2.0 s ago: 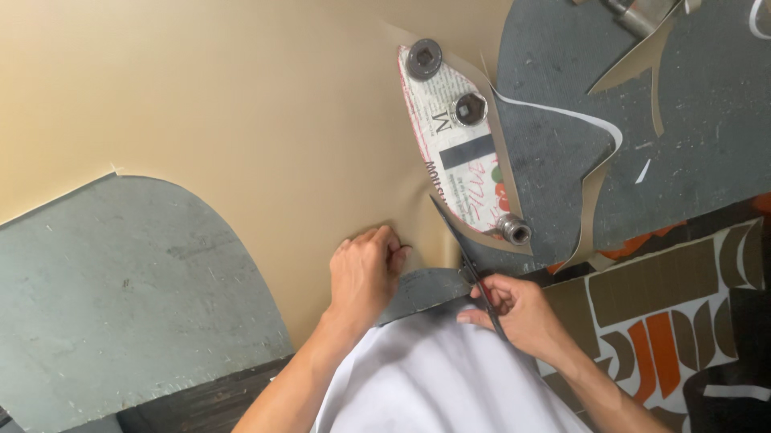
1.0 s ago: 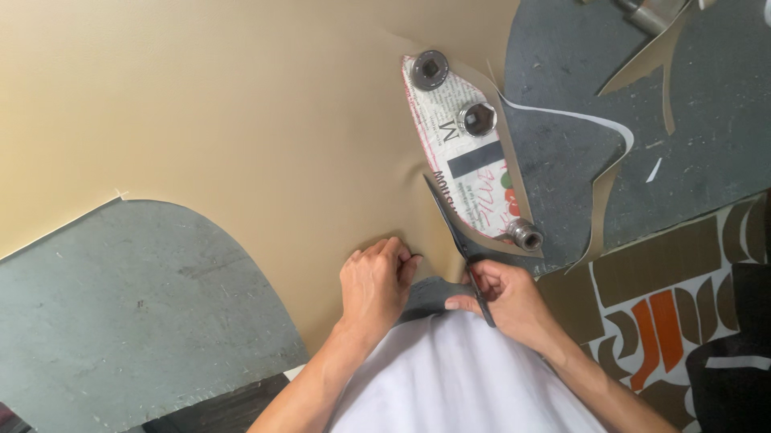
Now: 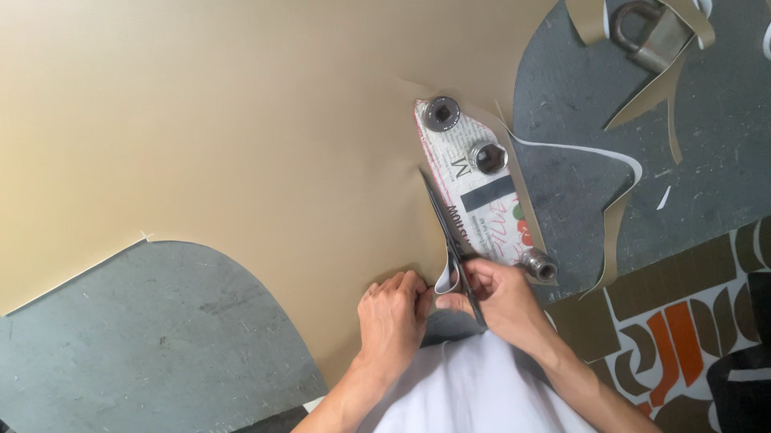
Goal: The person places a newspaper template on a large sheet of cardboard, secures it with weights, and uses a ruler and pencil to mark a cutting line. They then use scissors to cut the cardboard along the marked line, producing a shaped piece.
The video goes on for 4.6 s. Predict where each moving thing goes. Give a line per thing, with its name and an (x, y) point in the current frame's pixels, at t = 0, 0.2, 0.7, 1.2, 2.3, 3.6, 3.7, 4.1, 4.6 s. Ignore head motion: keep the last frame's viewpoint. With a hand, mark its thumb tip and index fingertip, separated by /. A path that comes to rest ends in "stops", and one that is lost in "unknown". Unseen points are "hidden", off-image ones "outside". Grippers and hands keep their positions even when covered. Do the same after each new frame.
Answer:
red and black scissors: (453, 248) (449, 241) (440, 227) (432, 201) (429, 154) (764, 100) stops
dark metal socket: (441, 114) (441, 114) (441, 114) (441, 114) (441, 114) (439, 82) (468, 72) (593, 18) (593, 18)
wide chrome socket: (488, 158) (488, 158) (488, 158) (488, 158) (488, 158) (451, 102) (477, 95) (600, 64) (600, 64)
white marking pen: hidden hidden hidden hidden outside outside outside outside (663, 363)
left hand: (428, 293)/(417, 298) (422, 293)/(417, 297) (419, 300)/(415, 298) (412, 302)/(416, 298) (414, 272)/(410, 269) (458, 94)/(428, 61) (482, 90)/(457, 58) (639, 105)/(607, 75) (482, 268)/(471, 250)
right hand: (442, 304)/(450, 287) (437, 296)/(450, 284) (424, 277)/(437, 270) (413, 255)/(425, 245) (400, 214)/(416, 202) outside outside outside (572, 302)/(548, 261)

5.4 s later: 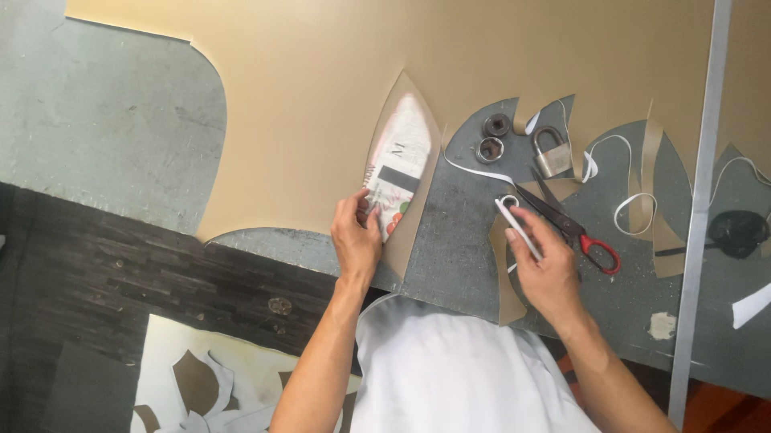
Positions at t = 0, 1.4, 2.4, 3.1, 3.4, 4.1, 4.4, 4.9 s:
newspaper template: (399, 167) (467, 143) stops
white marking pen: (518, 230) (424, 231) (401, 244) (420, 249) (417, 233) (404, 199) (409, 195) (430, 177)
left hand: (375, 210)/(368, 190) (396, 251)/(377, 195) (393, 261)/(382, 194) (397, 262)/(381, 193) (398, 260)/(381, 191) (403, 264)/(376, 189) stops
right hand: (508, 238)/(513, 210) (408, 229)/(405, 221) (396, 241)/(388, 229) (416, 251)/(409, 244) (412, 231)/(406, 224) (403, 207)/(393, 198) (407, 205)/(399, 198) (422, 184)/(415, 175)

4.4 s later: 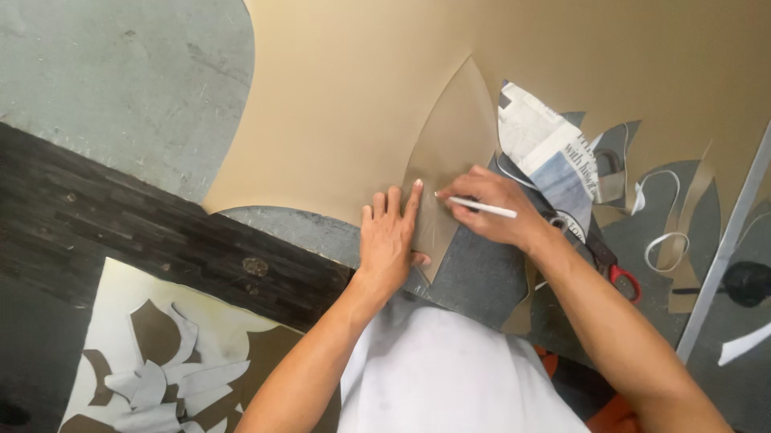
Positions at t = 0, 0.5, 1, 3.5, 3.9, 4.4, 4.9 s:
newspaper template: (548, 154) (548, 154) (585, 154) hidden hidden hidden hidden
white marking pen: (478, 206) (496, 190) (597, 166) hidden outside outside outside
left hand: (426, 263)/(419, 178) (430, 261)/(422, 176) (423, 259)/(427, 174) (441, 226)/(409, 156) (424, 213)/(402, 143) (398, 219)/(391, 150) (381, 246)/(394, 175)
right hand: (452, 206)/(443, 197) (472, 186)/(466, 175) (566, 155)/(602, 130) outside outside outside (624, 409)/(628, 392)

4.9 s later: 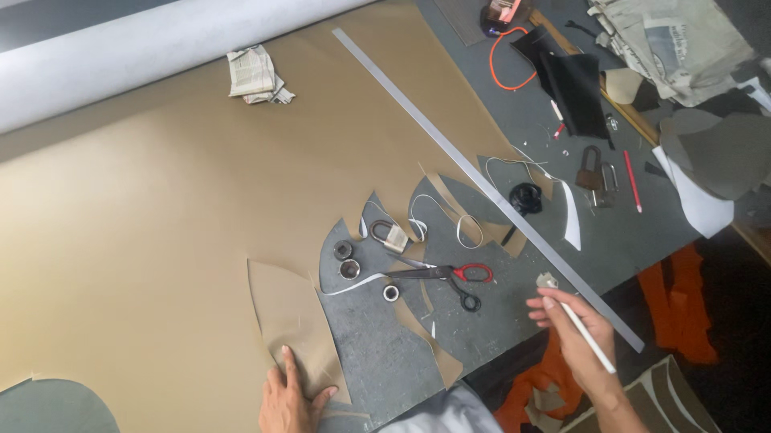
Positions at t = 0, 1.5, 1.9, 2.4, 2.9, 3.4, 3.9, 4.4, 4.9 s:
white marking pen: (583, 332) (306, 432) outside outside (357, 429) (363, 428) (348, 417) (353, 417) (362, 414)
leaf-shaped tan piece with white back: (296, 333) (215, 370) (111, 341) (200, 356) (215, 372) (247, 335) (270, 341) (208, 340) (216, 335)
left hand: (333, 395)/(284, 346) (179, 412)/(180, 385) (127, 387)/(95, 350) (241, 397)/(228, 360) (229, 387)/(215, 348) (231, 371)/(209, 347) (286, 397)/(268, 344) (233, 399)/(200, 356) (236, 396)/(204, 352)
right hand: (549, 305)/(540, 291) (281, 415)/(274, 401) (284, 424)/(280, 406) outside/(311, 413) (334, 415)/(330, 397) (338, 412)/(333, 395) (322, 404)/(315, 389) (328, 402)/(322, 387) (338, 399)/(331, 384)

